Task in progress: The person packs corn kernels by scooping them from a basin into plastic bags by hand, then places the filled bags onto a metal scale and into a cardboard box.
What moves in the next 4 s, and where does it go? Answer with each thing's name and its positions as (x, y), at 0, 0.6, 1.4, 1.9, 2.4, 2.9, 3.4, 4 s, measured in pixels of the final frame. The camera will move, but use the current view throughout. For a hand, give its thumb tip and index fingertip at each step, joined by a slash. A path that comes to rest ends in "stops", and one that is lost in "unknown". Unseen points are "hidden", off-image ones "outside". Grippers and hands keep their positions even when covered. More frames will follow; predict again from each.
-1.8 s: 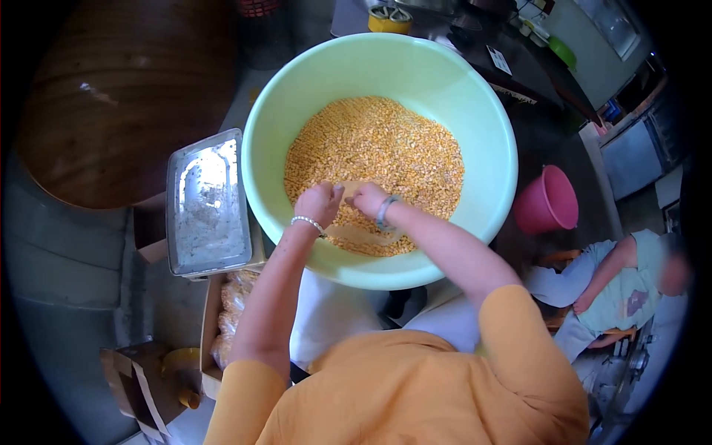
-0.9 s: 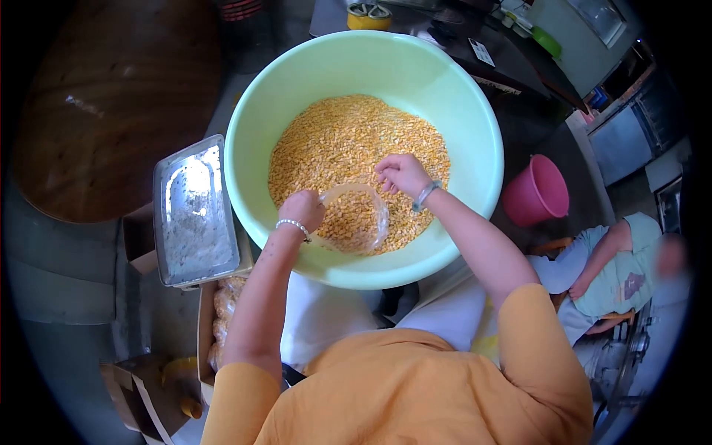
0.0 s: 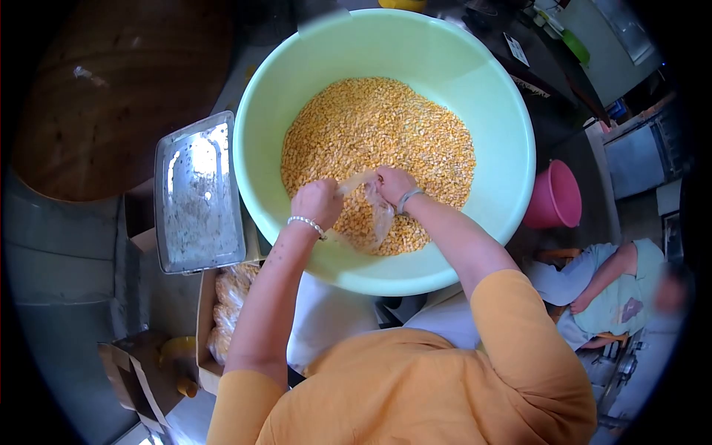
clear plastic bag of corn: (360, 212) (360, 215) (367, 205) (367, 212) (372, 209) (380, 208) (369, 209) (374, 210)
left hand: (336, 194)/(332, 195) (336, 192)/(331, 193) (339, 191)/(334, 193) (341, 186)/(334, 189) (345, 196)/(337, 196) (343, 197)/(336, 198) (343, 194)/(334, 197) (347, 177)/(332, 191)
right hand: (375, 182)/(379, 180) (381, 193)/(386, 194) (398, 172)/(405, 187) (351, 194)/(350, 194) (395, 198)/(384, 197) (437, 163)/(448, 160) (373, 179)/(382, 169) (403, 158)/(403, 168)

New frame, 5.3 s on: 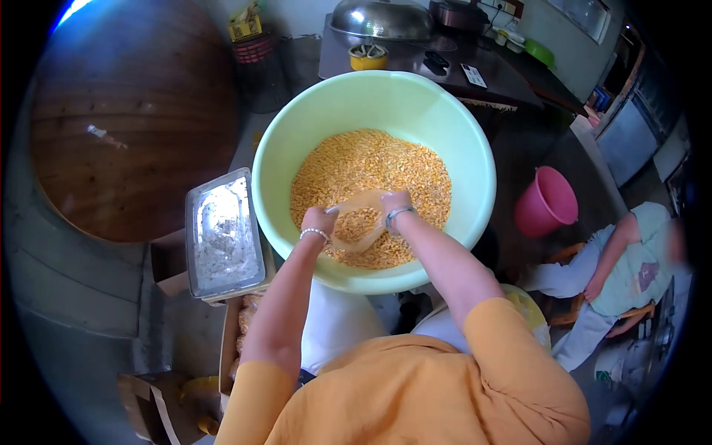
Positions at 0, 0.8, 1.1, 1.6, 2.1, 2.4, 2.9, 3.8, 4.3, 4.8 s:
clear plastic bag of corn: (357, 221) (293, 188) (218, 223) (209, 247) (220, 250) (220, 249) (212, 251) (219, 253) stops
left hand: (337, 214)/(333, 219) (256, 181)/(250, 182) (187, 216)/(186, 218) (172, 251)/(165, 246) (204, 255)/(209, 247) (212, 265)/(218, 261) (239, 237)/(236, 233) (372, 259)/(362, 248) (375, 249)/(365, 248) (360, 203)/(368, 208)
right hand: (379, 199)/(382, 202) (301, 150)/(304, 156) (220, 187)/(223, 193) (216, 215)/(209, 203) (253, 248)/(251, 249) (252, 236)/(250, 234) (292, 234)/(279, 233) (429, 239)/(426, 236) (429, 241)/(429, 244) (429, 240)/(430, 244)

